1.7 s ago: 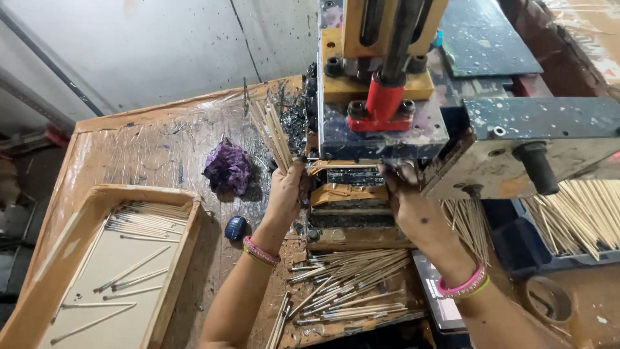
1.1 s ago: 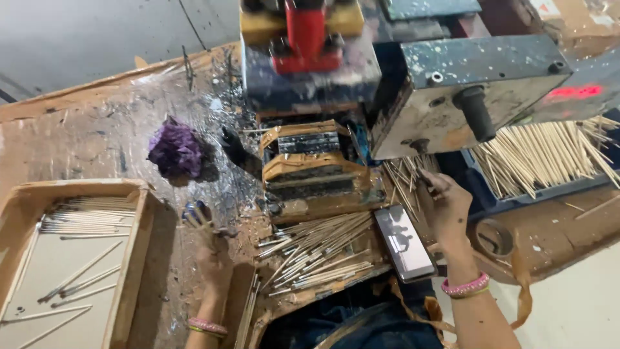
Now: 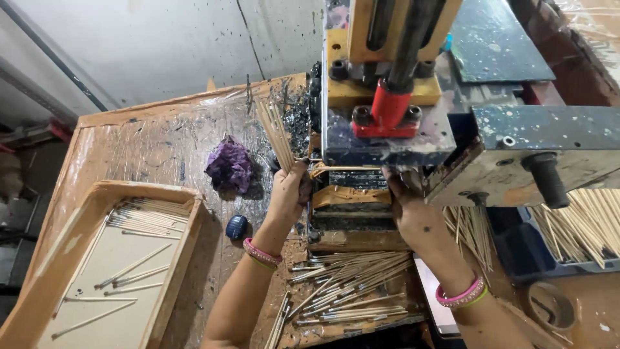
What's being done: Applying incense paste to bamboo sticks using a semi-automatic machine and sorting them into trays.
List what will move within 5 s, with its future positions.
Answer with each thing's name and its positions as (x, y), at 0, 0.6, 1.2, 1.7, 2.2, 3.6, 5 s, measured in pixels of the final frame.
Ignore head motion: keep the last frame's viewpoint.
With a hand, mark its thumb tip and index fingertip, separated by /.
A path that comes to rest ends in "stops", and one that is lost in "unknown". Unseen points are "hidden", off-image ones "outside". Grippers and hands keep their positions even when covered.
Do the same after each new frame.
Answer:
bundle of thin wooden sticks: (278, 139) (238, 211) (293, 201) (278, 141) (271, 153) (282, 142) (278, 136)
single wooden stick: (349, 168) (419, 204) hidden hidden hidden hidden hidden
single wooden stick: hidden hidden (355, 229) (345, 173) (340, 165) hidden hidden
left hand: (303, 162)/(297, 179) (255, 220)/(265, 212) (302, 224)/(306, 240) (301, 166)/(299, 180) (288, 172)/(301, 183) (303, 166)/(299, 179) (304, 163)/(298, 179)
right hand: (401, 198)/(386, 170) (442, 223)/(445, 214) (400, 238)/(395, 226) (408, 202)/(384, 173) (404, 202)/(392, 190) (404, 199)/(384, 170) (403, 187)/(383, 168)

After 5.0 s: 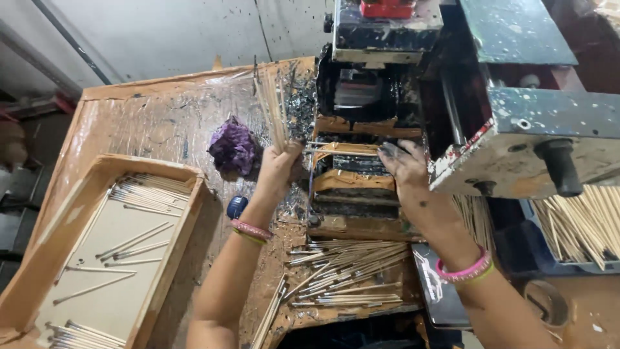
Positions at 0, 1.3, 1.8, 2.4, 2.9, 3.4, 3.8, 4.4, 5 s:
bundle of thin wooden sticks: (274, 116) (306, 221) (257, 234) (304, 263) (265, 133) (276, 132) (274, 132) (267, 121) (338, 235)
single wooden stick: hidden hidden hidden (354, 240) (337, 154) (342, 151) (342, 151) hidden hidden
left hand: (300, 146)/(293, 162) (288, 237)/(291, 241) (266, 239)/(270, 230) (296, 274)/(301, 267) (292, 150)/(299, 163) (300, 148)/(302, 165) (296, 147)/(295, 165) (294, 148)/(290, 166) (333, 253)/(332, 255)
right hand: (399, 175)/(379, 154) (409, 241)/(405, 232) (356, 246)/(349, 225) (352, 246)/(350, 236) (388, 167)/(375, 154) (402, 189)/(383, 152) (398, 191)/(387, 153) (405, 185)/(394, 183) (403, 243)/(400, 223)

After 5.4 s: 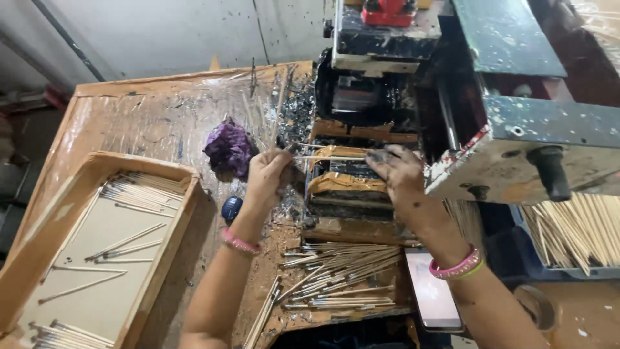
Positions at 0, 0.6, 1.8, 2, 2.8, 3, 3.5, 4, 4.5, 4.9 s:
bundle of thin wooden sticks: (265, 126) (271, 117) (263, 142) (275, 120) (257, 157) (253, 165) (301, 178) (276, 112) (278, 146) (258, 229)
single wooden stick: (334, 158) (333, 145) hidden hidden hidden hidden hidden hidden hidden hidden
single wooden stick: hidden hidden (334, 164) (348, 152) hidden hidden hidden hidden hidden hidden
single wooden stick: hidden hidden hidden hidden hidden hidden (349, 205) (339, 144) (337, 150) hidden
left hand: (287, 154)/(288, 162) (290, 140)/(292, 152) (287, 160)/(289, 177) (293, 145)/(294, 157) (331, 175)/(337, 178) (265, 187)/(268, 189) (301, 202)/(305, 210) (297, 135)/(291, 148) (280, 165)/(290, 164) (269, 229)/(271, 227)
right hand: (394, 177)/(368, 157) (387, 184)/(373, 159) (386, 181)/(373, 166) (395, 172)/(378, 152) (394, 211)/(392, 200) (456, 226)/(460, 219) (386, 208)/(381, 197) (398, 174)/(377, 146) (404, 198)/(389, 182) (447, 229)/(454, 211)

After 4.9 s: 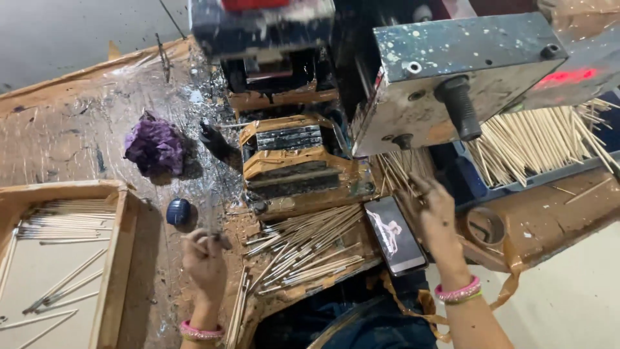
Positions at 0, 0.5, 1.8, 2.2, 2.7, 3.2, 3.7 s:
bundle of thin wooden sticks: (205, 238) (185, 168) (180, 87) (186, 104) (198, 98) (185, 107) (296, 212)
left hand: (218, 235)/(220, 232) (204, 182)/(217, 191) (196, 118)/(205, 113) (214, 119)/(223, 123) (226, 120)/(233, 138) (207, 129)/(220, 142) (270, 233)/(274, 227)
right hand: (396, 191)/(399, 172) (299, 166)/(289, 157) (313, 137)/(290, 124) (324, 140)/(298, 124) (330, 149)/(316, 127) (321, 149)/(300, 126) (384, 214)/(384, 189)

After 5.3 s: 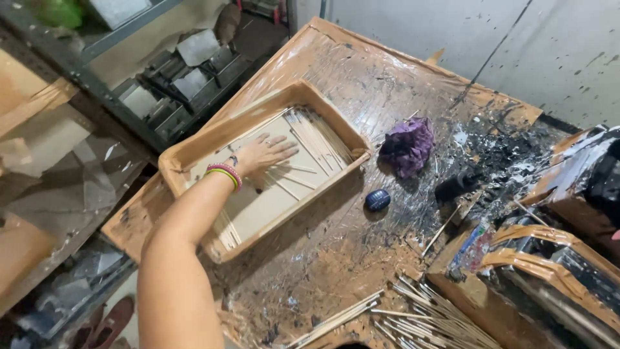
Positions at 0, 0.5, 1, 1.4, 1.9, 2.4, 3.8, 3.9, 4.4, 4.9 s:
bunch of metal-tipped wooden sticks: (316, 140) (313, 144) (236, 199) (242, 199) (242, 132) (228, 206) (293, 169) (286, 160) (331, 139) (346, 229)
few metal-tipped wooden sticks: hidden (253, 125) (253, 125) (253, 125) (285, 125) (268, 141) (375, 183) (370, 181) (399, 195) hidden
left hand: (254, 190)/(294, 154) (312, 143)/(319, 134) (217, 208)/(251, 180) (237, 204)/(251, 193) (251, 139)/(251, 128) (220, 211)/(232, 204) (302, 182)/(302, 180) (302, 168)/(300, 169) (330, 155)/(320, 153) (354, 248)/(361, 237)

